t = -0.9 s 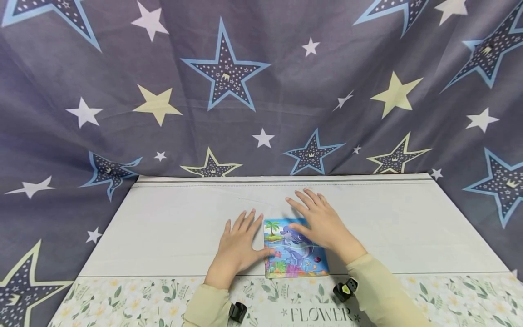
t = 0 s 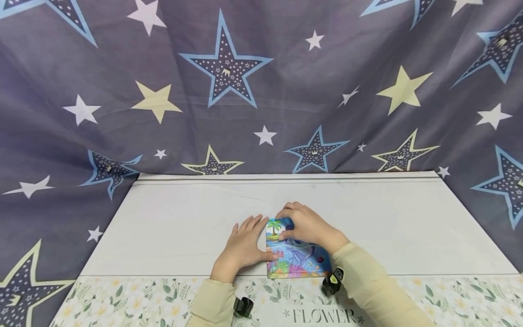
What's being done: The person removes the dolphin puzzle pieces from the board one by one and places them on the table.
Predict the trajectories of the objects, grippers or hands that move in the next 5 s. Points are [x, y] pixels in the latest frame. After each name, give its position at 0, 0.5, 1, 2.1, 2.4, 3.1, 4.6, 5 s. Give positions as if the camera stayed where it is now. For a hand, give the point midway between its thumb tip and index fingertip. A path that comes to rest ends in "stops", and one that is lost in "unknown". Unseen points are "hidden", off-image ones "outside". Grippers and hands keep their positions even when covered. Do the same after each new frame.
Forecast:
palm tree puzzle piece: [275, 229] [276, 228] [276, 228] [277, 228] [282, 226] [326, 207] stops
right hand: [271, 227] [271, 230] [270, 229] [272, 224] [280, 219] [321, 201] [317, 199] [301, 208]

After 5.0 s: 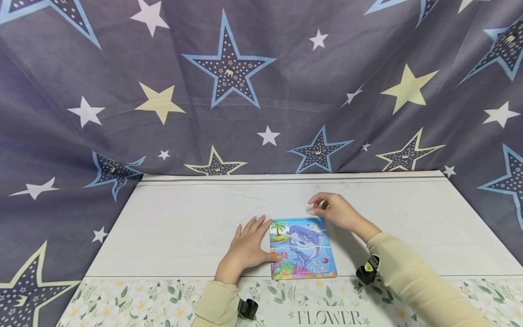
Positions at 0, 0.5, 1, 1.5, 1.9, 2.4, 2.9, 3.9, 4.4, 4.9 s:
dolphin head puzzle piece: [298, 228] [298, 228] [298, 228] [295, 228] [295, 228] [294, 228] [297, 226] [320, 219] [344, 212] [354, 206]
right hand: [305, 208] [290, 224] [287, 231] [286, 229] [286, 228] [285, 229] [288, 225] [313, 215] [336, 207] [347, 201]

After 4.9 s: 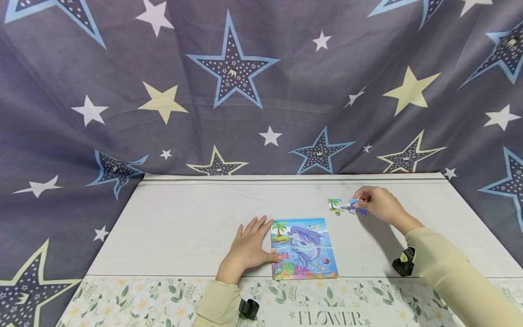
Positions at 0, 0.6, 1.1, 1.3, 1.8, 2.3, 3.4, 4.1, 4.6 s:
right hand: [348, 202] [345, 200] [342, 198] [337, 201] [321, 216] [308, 228] [307, 231] [308, 229] [309, 222]

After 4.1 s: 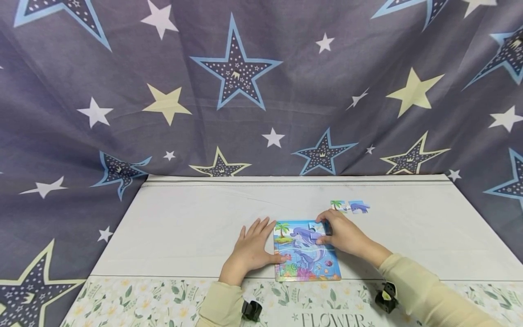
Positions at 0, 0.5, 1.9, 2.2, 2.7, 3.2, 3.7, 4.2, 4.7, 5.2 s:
dolphin back and sky puzzle piece: [318, 230] [320, 230] [355, 217] [365, 215] [380, 210] [381, 206] stops
right hand: [311, 231] [311, 224] [350, 211] [360, 209] [373, 203] [374, 198] [372, 198] [372, 198] [359, 197] [337, 206]

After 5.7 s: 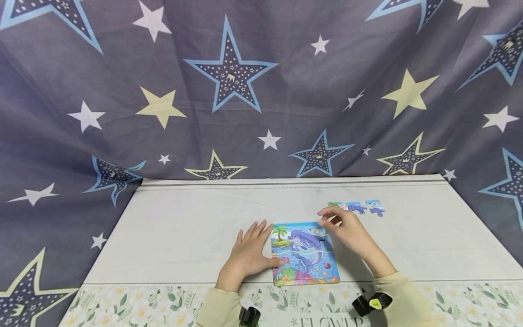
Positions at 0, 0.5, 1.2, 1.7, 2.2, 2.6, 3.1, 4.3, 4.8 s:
blue water edge puzzle piece: [283, 253] [283, 253] [283, 253] [283, 252] [283, 254] [288, 249] [313, 240] [342, 225] [341, 228]
right hand: [314, 218] [291, 229] [277, 248] [276, 249] [278, 248] [285, 244] [304, 229] [338, 218] [338, 221]

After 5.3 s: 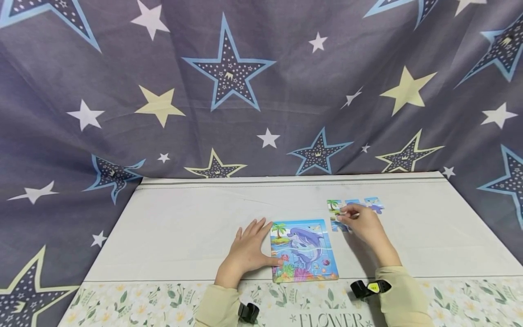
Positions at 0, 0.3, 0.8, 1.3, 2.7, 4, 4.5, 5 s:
dolphin belly puzzle piece: [302, 250] [302, 250] [302, 250] [302, 250] [301, 247] [306, 240] [323, 225] [342, 219]
right hand: [333, 214] [325, 213] [311, 218] [298, 226] [292, 244] [297, 234] [317, 220] [337, 208]

